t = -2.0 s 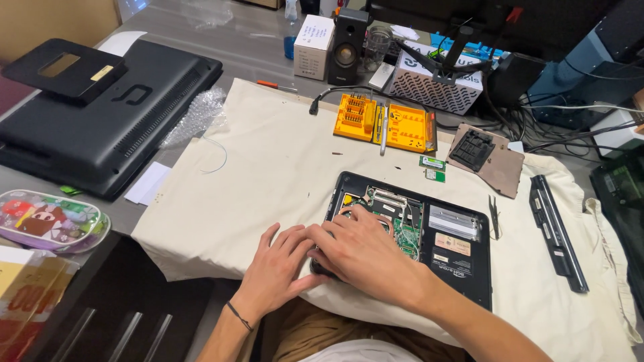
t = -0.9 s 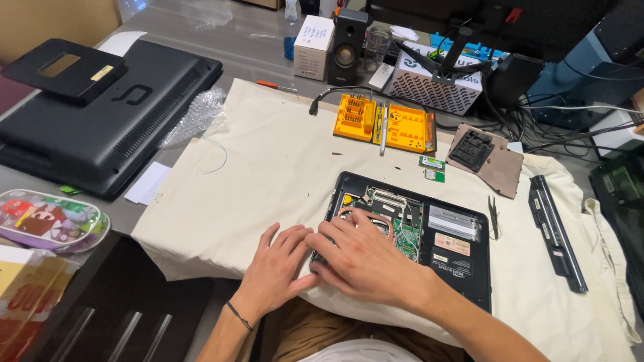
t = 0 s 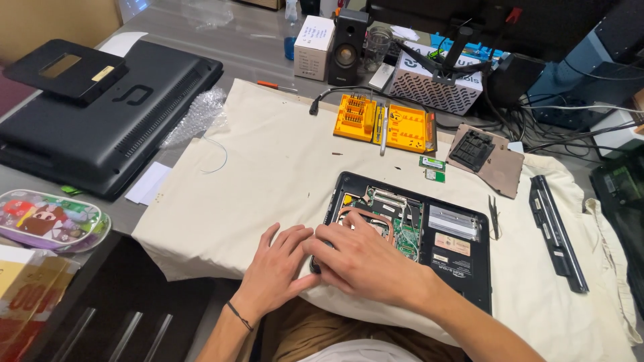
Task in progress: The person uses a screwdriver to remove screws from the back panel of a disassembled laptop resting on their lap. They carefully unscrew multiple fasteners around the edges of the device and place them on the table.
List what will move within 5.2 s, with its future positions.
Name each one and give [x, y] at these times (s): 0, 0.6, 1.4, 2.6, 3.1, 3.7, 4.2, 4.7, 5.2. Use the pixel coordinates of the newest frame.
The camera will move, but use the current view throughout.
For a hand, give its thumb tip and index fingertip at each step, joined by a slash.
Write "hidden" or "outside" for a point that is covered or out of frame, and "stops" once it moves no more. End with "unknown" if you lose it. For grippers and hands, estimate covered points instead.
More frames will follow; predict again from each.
small black and yellow screwdriver: [327, 242] [332, 240] [339, 237] [429, 130] [426, 145] [340, 234] [328, 237] stops
right hand: [316, 261]/[317, 256] [321, 259]/[320, 252] [343, 241]/[340, 230] [433, 131]/[433, 127] [431, 149]/[433, 140] [342, 239]/[342, 216] [317, 241]/[326, 233] [315, 236]/[326, 234] [309, 239]/[333, 240]

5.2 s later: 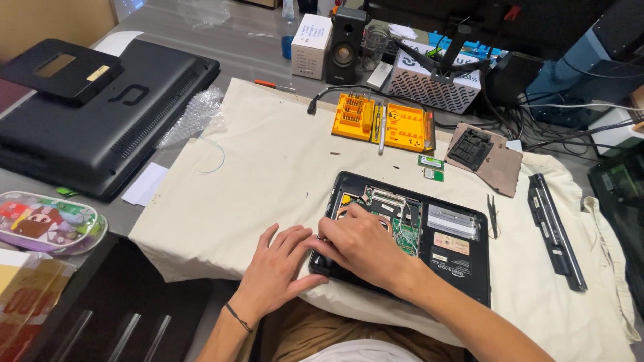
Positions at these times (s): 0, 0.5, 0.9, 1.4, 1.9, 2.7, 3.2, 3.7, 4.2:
right hand: [307, 241]/[332, 241] [321, 244]/[328, 242] [319, 241]/[329, 240] [307, 242]/[331, 234] [320, 245]/[324, 240] [328, 243]/[328, 238] [318, 242]/[326, 236] [322, 246]/[323, 244] [317, 251]/[306, 247]

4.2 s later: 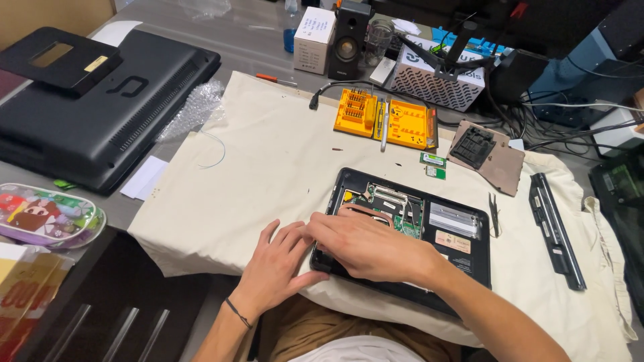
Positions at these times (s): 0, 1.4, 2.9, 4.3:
left hand: [328, 275]/[313, 238] [320, 248]/[324, 229] [294, 227]/[308, 229] [310, 238]/[308, 240]
right hand: [319, 248]/[308, 244] [321, 241]/[329, 220] [331, 233]/[328, 225] [319, 242]/[329, 233]

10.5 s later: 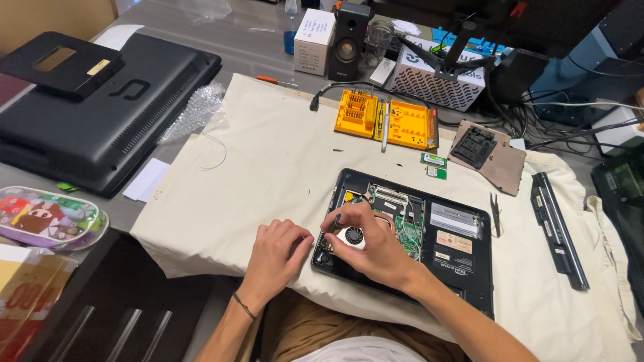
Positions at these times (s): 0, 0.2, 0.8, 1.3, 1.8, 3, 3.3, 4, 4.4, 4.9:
small black and yellow screwdriver: [333, 228] [333, 228] [366, 197] [436, 128] [435, 130] [426, 203] [417, 213] [344, 192] [337, 191] [332, 188]
left hand: [310, 239]/[309, 243] [310, 239]/[308, 243] [310, 239]/[308, 244] [309, 239]/[309, 244] [309, 239]/[309, 244] [310, 240]/[308, 244] [317, 229]/[315, 228] [323, 185]/[342, 168] [323, 187]/[340, 171] [324, 186]/[339, 174]
right hand: [327, 239]/[342, 225] [327, 238]/[342, 225] [360, 209]/[379, 188] [441, 123]/[446, 112] [436, 128]/[439, 124] [424, 201]/[441, 182] [416, 213]/[431, 191] [343, 194]/[353, 185] [327, 194]/[337, 183] [330, 193]/[332, 182]

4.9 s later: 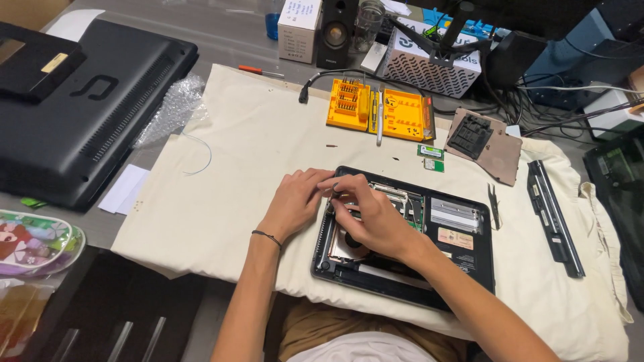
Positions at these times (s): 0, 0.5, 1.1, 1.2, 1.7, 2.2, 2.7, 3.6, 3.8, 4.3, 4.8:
small black and yellow screwdriver: [334, 196] [335, 199] [355, 164] [352, 164] [347, 169] stops
left hand: [321, 189]/[336, 174] [322, 188]/[335, 174] [325, 186]/[335, 175] [325, 186]/[335, 175] [326, 186]/[335, 175] [327, 186]/[334, 176] [327, 186]/[335, 176] [329, 182]/[337, 172] [340, 186]/[347, 172] [346, 186]/[341, 175] [322, 182]/[330, 178]
right hand: [332, 201]/[334, 190] [335, 208]/[338, 194] [355, 171]/[368, 155] [351, 174]/[363, 157] [347, 179]/[352, 163] [348, 179]/[355, 165] [350, 175]/[361, 161] [350, 175]/[355, 161] [348, 176]/[355, 161] [342, 176]/[347, 163] [346, 174]/[352, 160]

